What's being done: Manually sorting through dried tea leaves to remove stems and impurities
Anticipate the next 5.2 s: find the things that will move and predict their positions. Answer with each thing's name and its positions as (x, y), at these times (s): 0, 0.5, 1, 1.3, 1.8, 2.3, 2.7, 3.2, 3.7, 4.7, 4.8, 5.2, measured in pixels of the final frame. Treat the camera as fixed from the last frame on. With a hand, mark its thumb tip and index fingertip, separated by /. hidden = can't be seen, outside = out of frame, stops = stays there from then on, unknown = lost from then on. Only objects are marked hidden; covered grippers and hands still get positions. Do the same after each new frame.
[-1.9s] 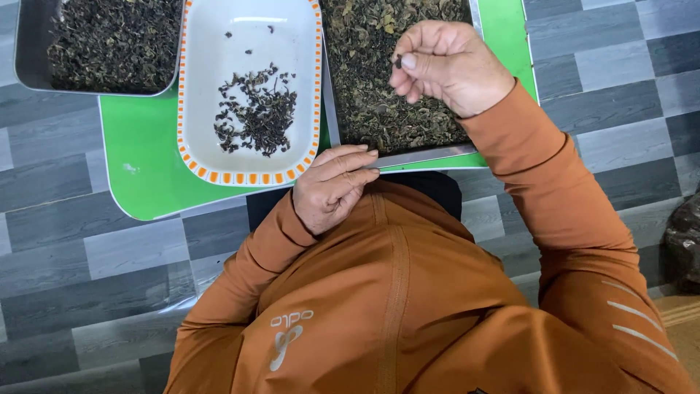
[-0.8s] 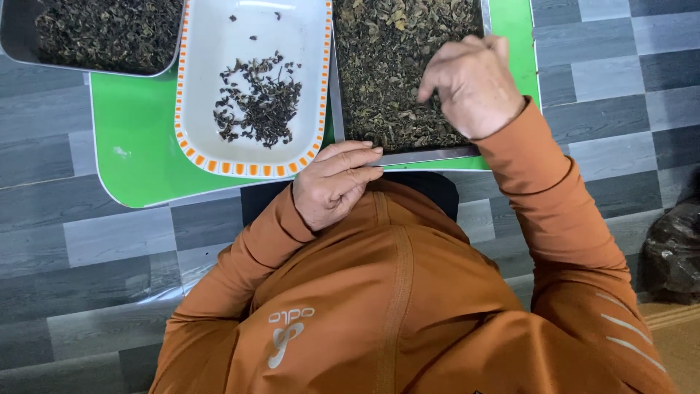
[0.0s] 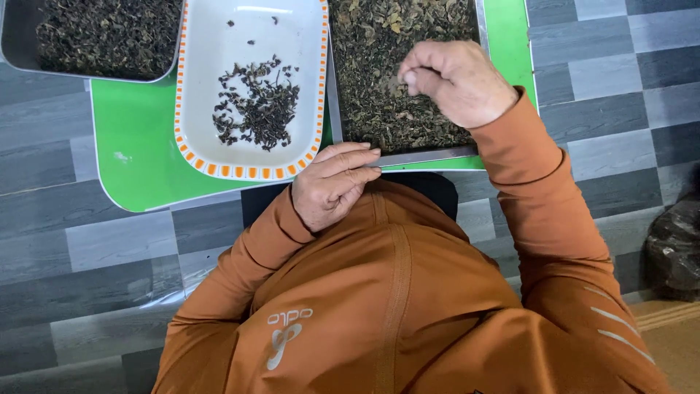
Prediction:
right hand: (407, 76)/(403, 83) (404, 69)/(380, 73) (403, 70)/(379, 74) (382, 82)/(385, 72) (402, 58)/(392, 66) (417, 68)/(404, 82) (420, 67)/(418, 66) (399, 70)/(391, 66) (404, 67)/(392, 68) (415, 62)/(409, 61) (410, 47)/(405, 63) (410, 50)/(404, 55)

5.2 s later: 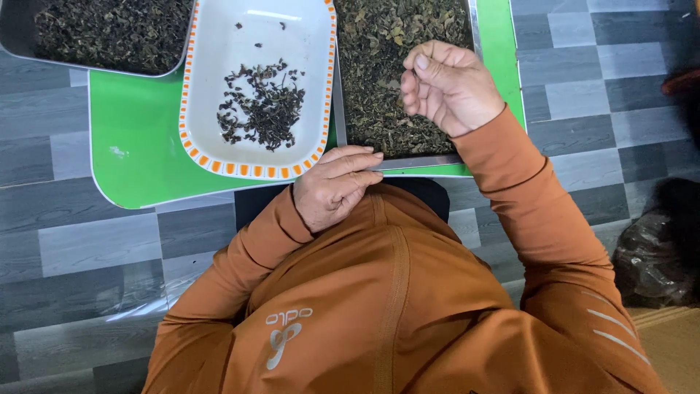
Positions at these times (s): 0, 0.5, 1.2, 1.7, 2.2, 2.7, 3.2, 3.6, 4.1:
right hand: (414, 61)/(408, 66) (418, 59)/(394, 59) (402, 87)/(400, 71) (407, 92)/(412, 75) (400, 94)/(404, 67) (394, 109)/(398, 104) (391, 105)/(397, 102) (392, 132)/(391, 122) (398, 101)/(404, 97)

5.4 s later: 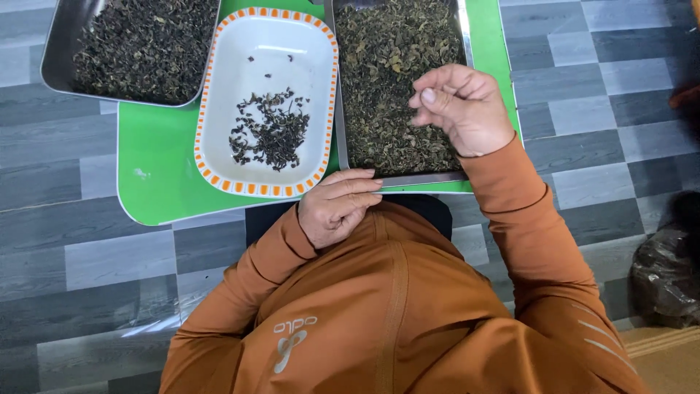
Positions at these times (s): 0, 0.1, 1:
right hand: (423, 96)/(417, 85) (423, 99)/(416, 86) (416, 108)/(412, 83)

